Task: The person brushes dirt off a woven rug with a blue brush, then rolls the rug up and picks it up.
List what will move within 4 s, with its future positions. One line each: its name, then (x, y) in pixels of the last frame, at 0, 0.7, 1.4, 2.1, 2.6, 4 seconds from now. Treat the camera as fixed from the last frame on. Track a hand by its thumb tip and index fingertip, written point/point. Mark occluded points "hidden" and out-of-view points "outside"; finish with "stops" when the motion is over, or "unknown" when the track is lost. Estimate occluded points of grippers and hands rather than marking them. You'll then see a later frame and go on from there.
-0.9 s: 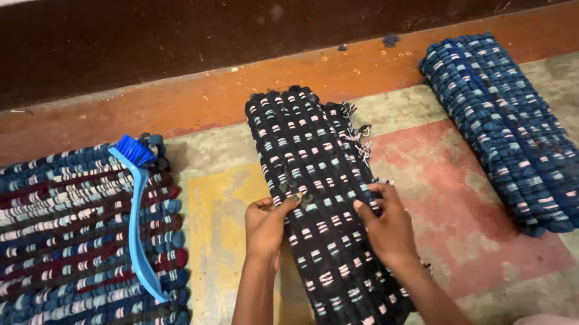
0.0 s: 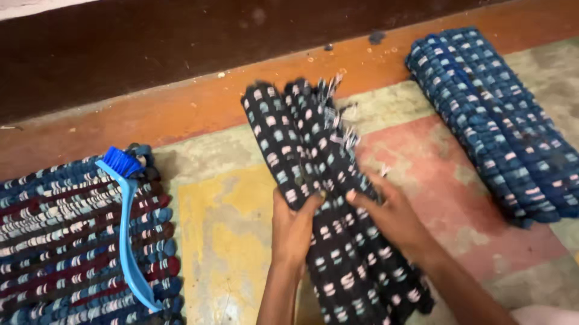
black rolled woven rug: (333, 203) (482, 119) (481, 119) (485, 116) stops
blue brush: (126, 224) (126, 224) (126, 224) (126, 224) (126, 224) (112, 219)
blue, maroon and white striped woven rug: (77, 248) (77, 248) (77, 248) (77, 248) (77, 248) (148, 241)
left hand: (320, 194)/(301, 178) (443, 81)/(404, 72) (475, 102)/(425, 101) (318, 140)/(297, 117) (184, 167)/(154, 151) (137, 234)/(131, 237)
right hand: (346, 198)/(348, 169) (490, 74)/(491, 50) (506, 100)/(514, 80) (379, 120)/(387, 88) (251, 167)/(254, 132) (253, 146)/(264, 160)

